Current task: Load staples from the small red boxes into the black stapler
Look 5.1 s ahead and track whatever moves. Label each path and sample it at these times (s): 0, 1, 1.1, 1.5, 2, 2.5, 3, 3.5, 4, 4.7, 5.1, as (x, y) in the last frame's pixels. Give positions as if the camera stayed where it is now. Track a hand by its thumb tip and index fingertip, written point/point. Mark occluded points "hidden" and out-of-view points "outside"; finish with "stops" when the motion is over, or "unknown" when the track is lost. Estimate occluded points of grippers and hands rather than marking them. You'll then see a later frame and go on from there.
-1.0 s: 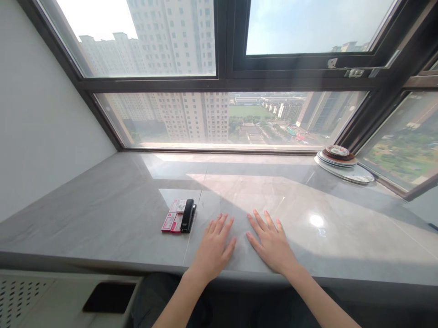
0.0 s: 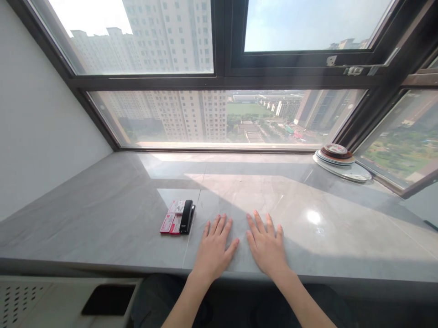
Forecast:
black stapler: (187, 217) (187, 217) (187, 217) (187, 217) (187, 217) (187, 217) (196, 216) (231, 218) (245, 214) (249, 214) (249, 214)
small red staple box: (176, 224) (176, 224) (176, 224) (176, 224) (176, 224) (176, 224) (176, 224) (176, 224) (176, 224) (179, 224) (224, 234)
left hand: (236, 240)/(234, 220) (237, 240)/(235, 219) (237, 240)/(235, 219) (237, 240)/(234, 219) (237, 239)/(235, 219) (235, 241)/(235, 221) (229, 249)/(238, 237) (233, 242)/(235, 224) (232, 238)/(232, 220) (188, 234)/(186, 221) (218, 241)/(227, 231)

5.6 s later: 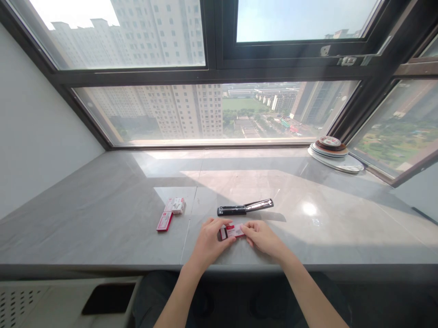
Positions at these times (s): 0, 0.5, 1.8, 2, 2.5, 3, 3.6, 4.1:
black stapler: (245, 209) (245, 209) (244, 208) (245, 214) (243, 213) (248, 214) (231, 215) (252, 209)
left hand: (232, 238)/(233, 223) (229, 238)/(232, 220) (227, 216)/(225, 207) (233, 222)/(230, 215) (232, 224)/(230, 216) (232, 223)/(230, 215) (232, 223)/(230, 214) (228, 240)/(250, 231)
right hand: (241, 226)/(245, 239) (242, 227)/(241, 231) (234, 230)/(231, 230) (234, 217)/(230, 218) (237, 215)/(236, 218) (259, 218)/(259, 224) (239, 216)/(237, 213) (250, 207)/(252, 207)

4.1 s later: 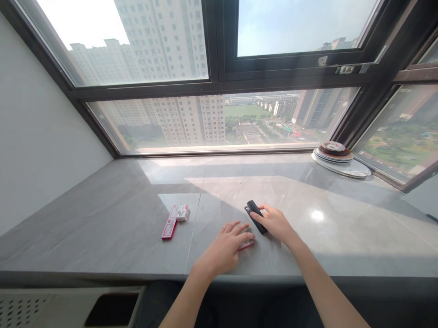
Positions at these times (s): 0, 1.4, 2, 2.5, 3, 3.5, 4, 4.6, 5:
black stapler: (257, 217) (243, 224) (244, 227) (244, 229) (244, 227) (245, 228) (245, 229) (245, 229) (251, 225)
small red staple box: (247, 242) (232, 240) (232, 240) (232, 240) (232, 240) hidden hidden hidden hidden
small red staple box: (169, 229) (202, 237) (236, 235) (236, 236) (236, 236) hidden hidden hidden hidden
small red staple box: (173, 212) (173, 212) (173, 212) (173, 214) (208, 238) (237, 235) (236, 235) (235, 235) (244, 233)
small white patterned box: (183, 212) (183, 212) (183, 212) (183, 212) (183, 212) (183, 212) (185, 212) (234, 217) (238, 215)
left hand: (233, 248)/(255, 239) (207, 250)/(204, 229) (244, 252)/(240, 230) (168, 216)/(175, 207) (205, 250)/(209, 231) (243, 251)/(243, 227) (189, 205)/(187, 207) (229, 212)/(235, 214) (239, 216)/(235, 210)
right hand: (254, 215)/(257, 214) (244, 223)/(245, 219) (244, 226)/(245, 222) (244, 226)/(246, 224) (244, 226)/(245, 224) (246, 228)/(245, 222) (247, 248)/(253, 223) (241, 249)/(240, 227) (251, 245)/(247, 233)

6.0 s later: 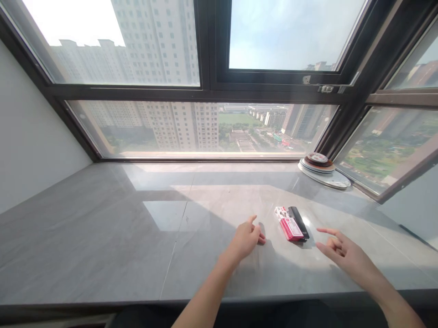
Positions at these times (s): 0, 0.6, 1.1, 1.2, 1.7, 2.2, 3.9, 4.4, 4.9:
left hand: (259, 225)/(257, 216) (213, 253)/(215, 232) (213, 254)/(214, 233) unknown
right hand: (312, 246)/(310, 233) (234, 253)/(234, 231) unknown

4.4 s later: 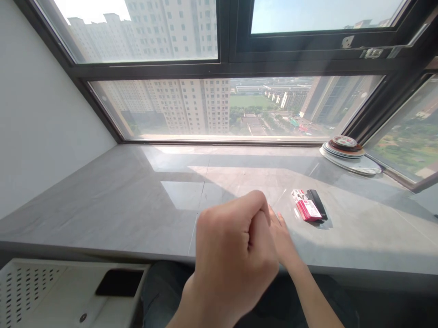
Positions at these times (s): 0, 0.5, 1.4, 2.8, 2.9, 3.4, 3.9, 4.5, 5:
black stapler: (317, 205) (317, 205) (269, 209) (261, 217) (260, 214) (262, 216) (244, 214) (258, 211) (259, 211)
small red staple box: hidden hidden hidden (226, 219) (226, 219) (228, 218) (245, 230) stops
small red staple box: (309, 210) (309, 210) (259, 213) (204, 203) stops
small white patterned box: (298, 196) (298, 196) (258, 197) (237, 191) stops
left hand: (247, 220)/(257, 234) (237, 227)/(237, 210) (237, 223)/(235, 209) (194, 217)/(190, 209) (196, 220)/(191, 210) (232, 218)/(226, 206) (242, 236)/(245, 216) (238, 237)/(240, 221) (237, 238)/(240, 228)
right hand: (254, 229)/(253, 210) (256, 225)/(253, 211) (268, 203)/(266, 210) (261, 210)/(261, 209) (261, 210)/(261, 207) (262, 215)/(263, 210) (240, 216)/(239, 206) (282, 201)/(272, 203) (255, 225)/(253, 234)

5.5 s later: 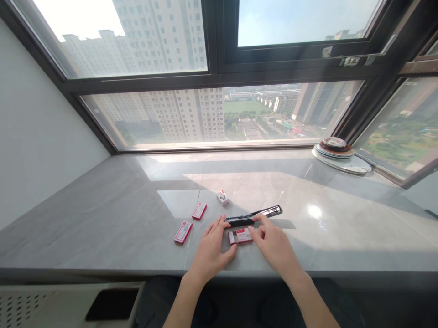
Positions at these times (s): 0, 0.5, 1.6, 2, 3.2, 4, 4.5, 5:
black stapler: (253, 217) (253, 217) (253, 217) (253, 217) (251, 218) (236, 217) stops
small red staple box: (241, 236) (232, 235) (241, 238) (243, 238) (243, 238) (243, 238) (213, 238) (196, 233)
left hand: (232, 244)/(234, 228) (232, 243)/(235, 223) (230, 232)/(227, 242) (227, 235)/(226, 243) (234, 237)/(237, 224) (236, 236)/(238, 226) (213, 243)/(210, 241) (199, 235)/(198, 228)
right hand: (250, 228)/(251, 226) (230, 217)/(229, 219) (252, 234)/(256, 242) (255, 234)/(259, 244) (277, 221)/(284, 210) (234, 218)/(235, 214) (238, 218)/(235, 211) (240, 218)/(238, 212)

